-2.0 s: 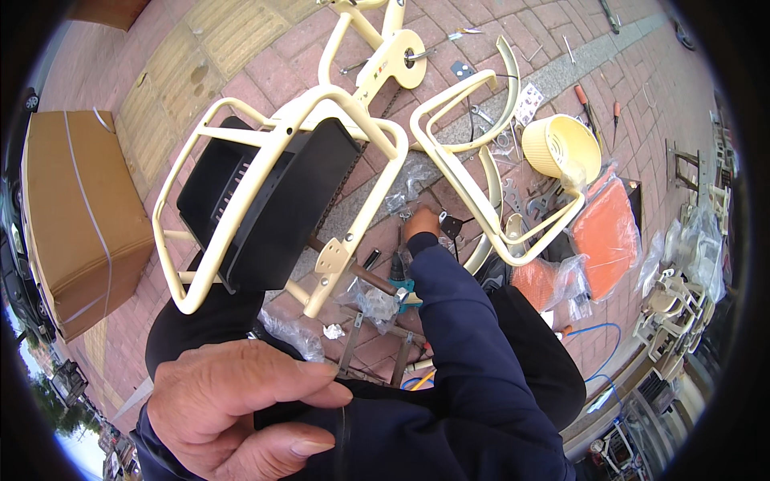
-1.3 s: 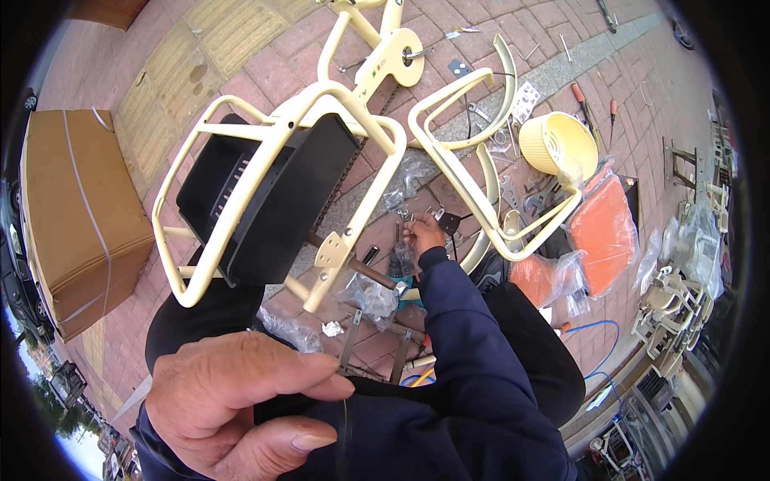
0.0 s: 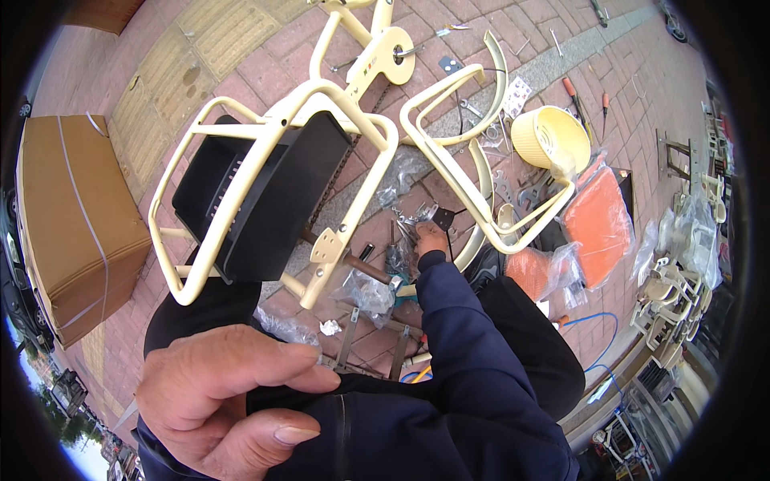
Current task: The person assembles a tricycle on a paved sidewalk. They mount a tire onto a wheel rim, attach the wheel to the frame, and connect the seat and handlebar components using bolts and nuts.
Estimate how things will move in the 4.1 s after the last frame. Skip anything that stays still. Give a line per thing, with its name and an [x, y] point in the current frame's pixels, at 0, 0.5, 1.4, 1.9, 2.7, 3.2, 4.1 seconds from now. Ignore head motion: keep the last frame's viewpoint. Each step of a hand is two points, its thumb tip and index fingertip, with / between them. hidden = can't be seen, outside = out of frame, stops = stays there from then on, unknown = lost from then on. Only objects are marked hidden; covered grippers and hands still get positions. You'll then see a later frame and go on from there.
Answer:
cream seat backrest with tubular armrests: [468, 178] [468, 178] [468, 178] [475, 215] hidden [30, 216] [104, 86]
silver bolt: hidden hidden [422, 231] hidden hidden hidden [420, 127]
left hand: [321, 437]/[286, 344] [327, 430]/[282, 337] [342, 357]/[333, 298] [291, 259]/[309, 216] [416, 239]/[369, 181] [33, 168]/[54, 124] [44, 168]/[54, 134]
right hand: [419, 223]/[416, 225] [417, 216]/[422, 212] [434, 227]/[423, 227] [466, 208]/[488, 200] [636, 320]/[654, 264] unknown

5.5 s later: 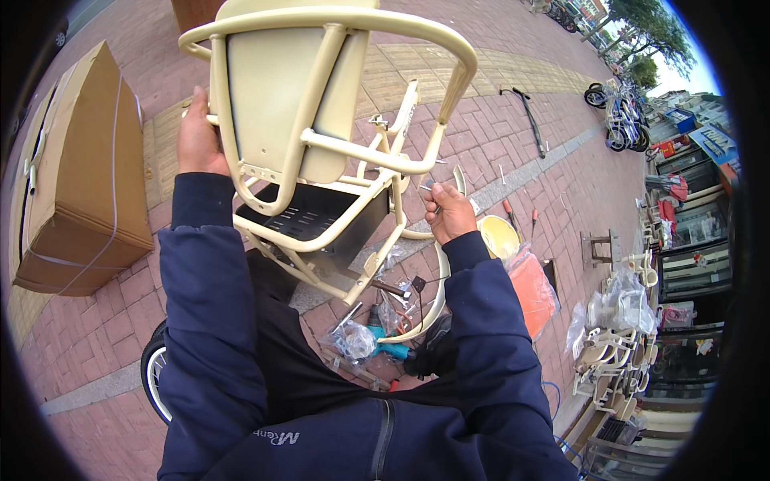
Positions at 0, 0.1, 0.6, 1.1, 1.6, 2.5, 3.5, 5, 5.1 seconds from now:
cream seat backrest with tubular armrests: [303, 102] [303, 102] [305, 104] [290, 100] [288, 100] [288, 115] [252, 147] [254, 158] [255, 157]
silver bolt: [426, 189] [427, 188] [425, 190] [424, 187] [421, 183] [395, 190] [389, 188] hidden hidden
small silver nut: hidden hidden hidden [433, 207] [430, 196] hidden hidden [399, 203] [396, 204]
left hand: [200, 91]/[232, 79] [201, 90]/[231, 79] [202, 90]/[234, 79] [196, 92]/[226, 84] [195, 94]/[225, 85] [204, 104]/[232, 96] [200, 139]/[219, 131] [379, 182]/[401, 193] [380, 182]/[403, 193]
right hand: [437, 184]/[434, 186] [438, 183]/[434, 186] [435, 185]/[432, 187] [433, 183]/[432, 188] [433, 180]/[424, 183] [404, 189]/[399, 188] [390, 183]/[387, 184] [407, 208]/[392, 191] [407, 210]/[395, 191]

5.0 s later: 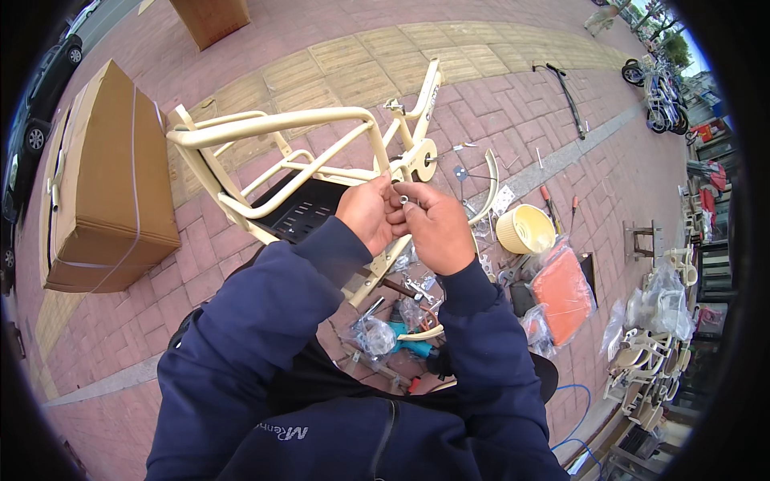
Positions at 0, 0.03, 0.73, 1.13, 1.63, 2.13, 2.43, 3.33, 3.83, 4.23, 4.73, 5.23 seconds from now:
cream seat backrest with tubular armrests: [247, 162] [247, 162] [249, 167] [252, 171] [252, 194] [240, 204] [236, 182] [275, 154] [282, 153] [277, 153] [275, 152] [245, 155]
small silver nut: [403, 200] [399, 201] [420, 182] [431, 172] hidden hidden hidden hidden hidden hidden hidden hidden
left hand: [384, 176]/[407, 187] [384, 176]/[410, 187] [390, 176]/[430, 196] [409, 211]/[404, 217] [401, 220]/[402, 186] [398, 223]/[397, 188] [384, 218]/[390, 187] [370, 213]/[373, 176] [371, 210]/[373, 175] [371, 208]/[375, 174] [374, 208]/[374, 177] [371, 211]/[376, 182]
right hand: [411, 205]/[396, 186] [411, 207]/[397, 186] [408, 223]/[393, 208] [434, 170]/[428, 169] [392, 174]/[384, 167] [381, 183]/[376, 177] [370, 173]/[370, 174] [408, 313]/[412, 313] [390, 326]/[394, 326] [394, 315]/[397, 313] [407, 317]/[408, 314] [434, 259]/[436, 262]

